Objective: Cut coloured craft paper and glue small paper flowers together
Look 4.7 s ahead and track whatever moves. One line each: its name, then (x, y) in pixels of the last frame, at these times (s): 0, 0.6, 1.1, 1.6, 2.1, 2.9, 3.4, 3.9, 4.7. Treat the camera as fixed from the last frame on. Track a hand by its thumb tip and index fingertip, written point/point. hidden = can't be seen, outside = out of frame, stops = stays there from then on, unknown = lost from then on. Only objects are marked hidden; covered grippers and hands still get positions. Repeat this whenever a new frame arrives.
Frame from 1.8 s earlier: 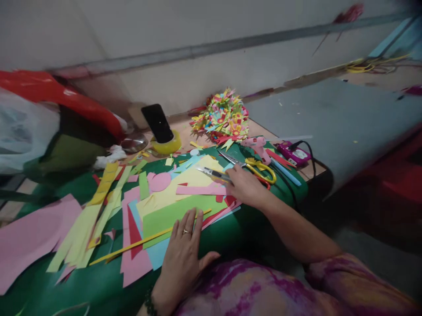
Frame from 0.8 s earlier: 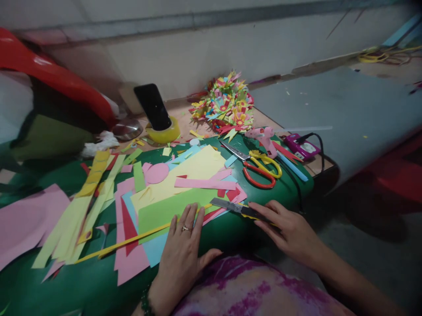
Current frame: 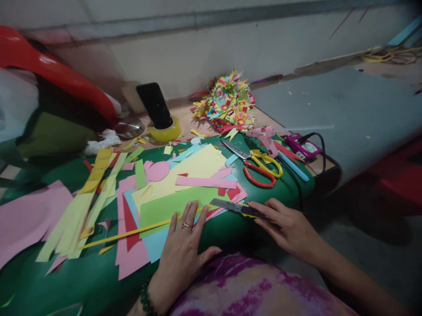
yellow and black utility knife: (244, 210) (244, 212) (243, 214) (241, 214) (240, 215) (239, 216) stops
thin yellow paper strip: (150, 227) (151, 227) (150, 227) (149, 230) (148, 230) (150, 228) (150, 230) (151, 231) (166, 227)
left hand: (218, 245)/(208, 207) (220, 247)/(209, 207) (220, 249)/(208, 207) (215, 254)/(200, 209) (217, 254)/(202, 209) (221, 255)/(205, 209) (214, 257)/(196, 211) (215, 257)/(198, 211) (217, 259)/(201, 213)
right hand: (259, 218)/(247, 203) (259, 219)/(247, 206) (257, 221)/(244, 208) (256, 221)/(243, 208) (255, 222)/(243, 208) (252, 224)/(240, 209) (249, 224)/(238, 210) (247, 224)/(235, 211) (252, 225)/(240, 211)

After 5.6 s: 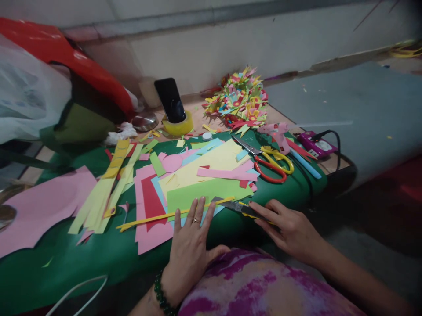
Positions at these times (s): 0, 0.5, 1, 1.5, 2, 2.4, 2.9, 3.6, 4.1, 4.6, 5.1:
yellow and black utility knife: (245, 210) (245, 212) (240, 211) (236, 212) (234, 213) (230, 213) (240, 208) (238, 208) (242, 209) (239, 211) (236, 211)
thin yellow paper strip: (178, 213) (178, 213) (178, 215) (178, 215) (178, 216) (178, 216) (191, 213) stops
left hand: (229, 246)/(215, 204) (230, 247)/(215, 203) (226, 252)/(209, 204) (225, 248)/(209, 204) (217, 254)/(202, 208) (217, 253)/(203, 207) (232, 250)/(215, 202) (226, 247)/(210, 204) (230, 256)/(211, 204) (230, 256)/(211, 204) (220, 256)/(203, 207)
right hand: (262, 219)/(250, 205) (257, 220)/(246, 205) (255, 220)/(244, 205) (250, 221)/(240, 207) (248, 222)/(238, 207) (244, 222)/(233, 207) (254, 218)/(243, 203) (253, 217)/(242, 203) (256, 217)/(245, 203) (253, 218)/(241, 204) (250, 219)/(239, 205)

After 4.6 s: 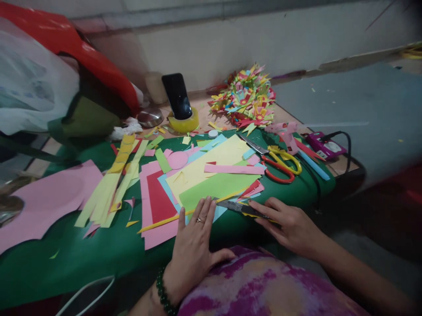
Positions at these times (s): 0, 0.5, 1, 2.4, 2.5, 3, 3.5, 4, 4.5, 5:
yellow and black utility knife: (245, 209) (242, 210) (240, 210) (236, 214) (237, 214) (234, 214) (240, 210) (242, 209) (238, 209) (238, 209)
left hand: (235, 254)/(216, 201) (225, 253)/(208, 205) (227, 251)/(210, 205) (221, 254)/(206, 207) (220, 252)/(206, 207) (220, 249)/(207, 206) (229, 245)/(215, 202) (219, 250)/(202, 205) (222, 247)/(205, 201) (223, 249)/(205, 202)
right hand: (260, 217)/(248, 203) (256, 218)/(245, 204) (255, 219)/(244, 205) (250, 222)/(238, 207) (251, 222)/(239, 208) (247, 223)/(236, 208) (252, 219)/(241, 204) (254, 216)/(244, 201) (251, 216)/(241, 202) (250, 217)/(239, 202)

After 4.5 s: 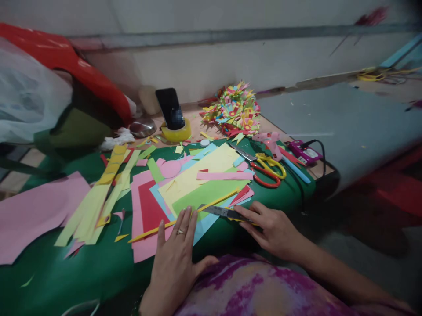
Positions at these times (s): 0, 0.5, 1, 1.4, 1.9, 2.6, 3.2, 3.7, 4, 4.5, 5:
yellow and black utility knife: (231, 214) (231, 214) (230, 216) (227, 217) (225, 217) (224, 218) (223, 219) (222, 219) (223, 221) (217, 224) (213, 226)
left hand: (217, 255)/(199, 209) (218, 257)/(199, 209) (218, 256)/(199, 210) (218, 257)/(199, 210) (210, 259)/(191, 213) (213, 257)/(193, 212) (213, 258)/(192, 213) (208, 261)/(187, 215) (209, 260)/(188, 215) (209, 263)/(186, 215) (201, 263)/(179, 219)
right hand: (244, 221)/(234, 208) (243, 222)/(232, 208) (242, 222)/(231, 209) (238, 224)/(228, 210) (237, 224)/(227, 211) (237, 225)/(227, 212) (236, 226)/(226, 213) (236, 227)/(226, 213) (236, 227)/(226, 213) (229, 232)/(219, 217) (226, 233)/(215, 218)

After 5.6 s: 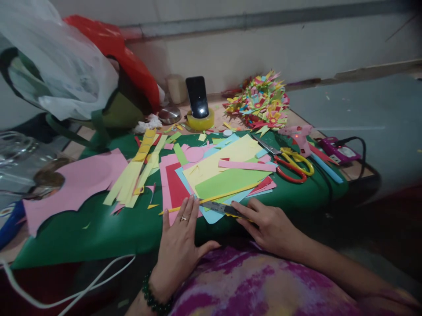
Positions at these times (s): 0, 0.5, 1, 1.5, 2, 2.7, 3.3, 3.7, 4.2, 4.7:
yellow and black utility knife: (229, 210) (226, 210) (223, 213) (222, 212) (222, 212) (220, 214) (220, 214) (237, 203) (254, 165) (252, 168)
thin yellow paper strip: (210, 199) (209, 200) (210, 200) (207, 201) (208, 202) (209, 202) (209, 202) (198, 197) (202, 179) (188, 173)
left hand: (218, 241)/(199, 198) (211, 241)/(195, 201) (212, 243)/(195, 201) (205, 246)/(189, 204) (210, 245)/(191, 204) (213, 246)/(194, 205) (204, 247)/(186, 207) (183, 215)/(184, 205) (171, 200)/(172, 206) (176, 203)/(172, 207)
right hand: (241, 219)/(231, 204) (239, 219)/(229, 204) (233, 220)/(224, 206) (233, 220)/(223, 206) (234, 220)/(224, 206) (231, 223)/(222, 208) (232, 222)/(222, 208) (249, 212)/(239, 197) (264, 175)/(258, 162) (250, 185)/(243, 190)

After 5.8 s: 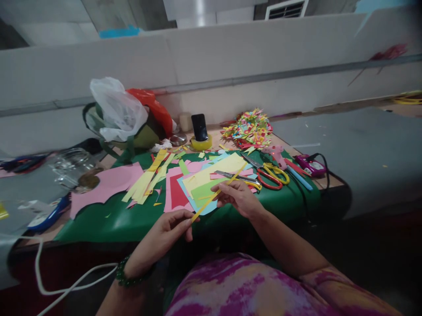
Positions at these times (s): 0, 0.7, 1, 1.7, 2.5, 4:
thin yellow paper strip: (214, 196) (187, 177) (187, 185) (204, 163) (188, 155) (191, 155)
left hand: (197, 217)/(194, 230) (175, 191)/(173, 188) (176, 193)/(175, 190) (199, 173)/(195, 180) (191, 158)/(191, 163) (197, 163)/(195, 166)
right hand: (218, 184)/(211, 191) (232, 180)/(229, 175) (232, 196)/(233, 199) (213, 161)/(215, 165) (188, 159)/(192, 162) (192, 158)/(194, 151)

